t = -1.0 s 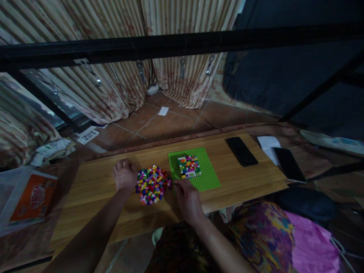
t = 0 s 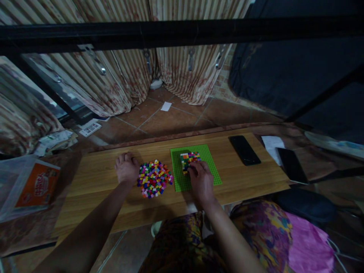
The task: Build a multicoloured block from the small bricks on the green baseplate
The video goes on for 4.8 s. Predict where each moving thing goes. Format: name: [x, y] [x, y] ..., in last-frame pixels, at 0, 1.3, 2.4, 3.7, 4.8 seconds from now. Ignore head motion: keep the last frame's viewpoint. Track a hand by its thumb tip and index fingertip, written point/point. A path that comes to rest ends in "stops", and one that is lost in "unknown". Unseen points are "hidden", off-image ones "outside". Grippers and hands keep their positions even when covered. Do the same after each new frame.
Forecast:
small toy brick: [189, 165] [184, 171] [187, 169] hidden hidden
right hand: [192, 168]/[189, 164] [186, 171]/[184, 173] [189, 170]/[186, 168] [188, 163]/[193, 155] [169, 186]/[168, 185]

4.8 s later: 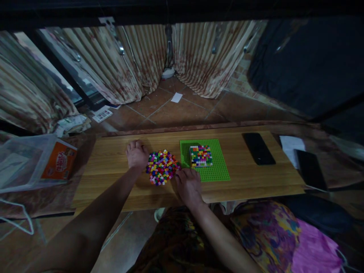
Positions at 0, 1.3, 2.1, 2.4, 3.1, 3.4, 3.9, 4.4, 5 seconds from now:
small purple toy brick: [177, 174] [193, 162] [193, 158] [193, 159] hidden hidden hidden hidden hidden
small pink toy brick: hidden [178, 167] [178, 167] [178, 167] [177, 169] [177, 170] [212, 162] [198, 162] [195, 160]
right hand: [177, 176]/[175, 175] [195, 165]/[190, 164] [195, 159]/[193, 159] [195, 160]/[193, 161] [177, 173]/[176, 171] [177, 173]/[175, 174] [214, 164]/[212, 163] [198, 163]/[196, 163] [196, 162]/[194, 163]

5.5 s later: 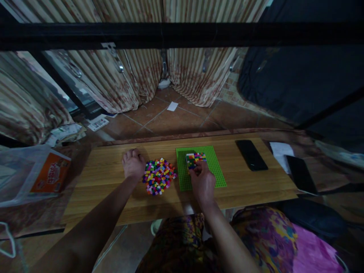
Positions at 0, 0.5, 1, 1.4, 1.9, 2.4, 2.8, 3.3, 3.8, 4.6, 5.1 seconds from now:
small toy brick: hidden hidden [169, 173] [195, 172] [194, 168] [197, 168] [196, 167] [197, 167] hidden hidden hidden
right hand: [194, 169]/[195, 164] [173, 177]/[169, 172] [170, 177]/[168, 176] [197, 173]/[195, 171] [194, 170]/[193, 168] [198, 170]/[196, 167] [198, 168]/[197, 165] [199, 168]/[197, 165] [177, 181]/[170, 177] [173, 183]/[171, 183] [174, 184]/[171, 184]

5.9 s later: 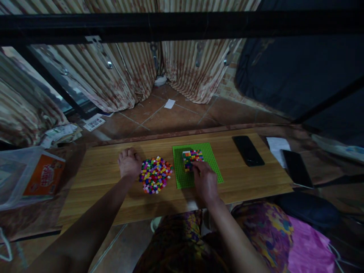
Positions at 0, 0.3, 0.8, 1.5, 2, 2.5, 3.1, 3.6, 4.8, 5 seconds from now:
small toy brick: hidden hidden hidden hidden hidden [169, 176] [182, 175] [196, 162] stops
right hand: [197, 167]/[191, 164] [196, 168]/[191, 159] [196, 166]/[194, 160] [196, 167]/[195, 163] [175, 182]/[170, 182] [169, 181]/[166, 178] [185, 178]/[179, 177] [199, 168]/[194, 163] [197, 165]/[196, 160] [197, 165]/[198, 159]

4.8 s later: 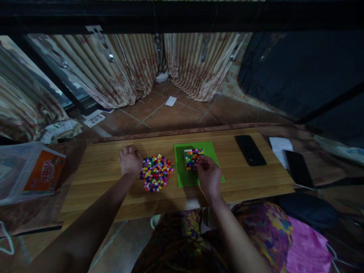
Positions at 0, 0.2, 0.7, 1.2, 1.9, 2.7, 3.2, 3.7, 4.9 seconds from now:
small toy brick: hidden hidden hidden [170, 174] [173, 178] [200, 166] stops
right hand: [198, 164]/[197, 159] [198, 164]/[199, 158] [174, 177]/[168, 173] [171, 178]/[166, 179] [176, 180]/[173, 182] [202, 166]/[199, 166] [200, 166]/[196, 164] [200, 166]/[197, 164] [201, 166]/[199, 166]

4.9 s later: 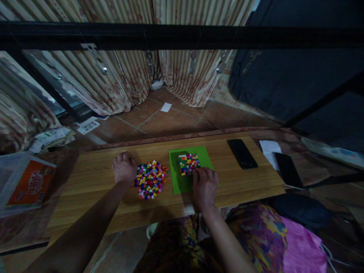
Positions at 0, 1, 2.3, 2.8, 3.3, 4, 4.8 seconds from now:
small toy brick: hidden hidden hidden [161, 190] [160, 185] [195, 168] [196, 167]
right hand: [195, 170]/[194, 171] [196, 170]/[193, 171] [160, 192]/[157, 193] [165, 191]/[162, 194] [163, 189]/[159, 189] [197, 169]/[193, 167] [196, 169]/[196, 164]

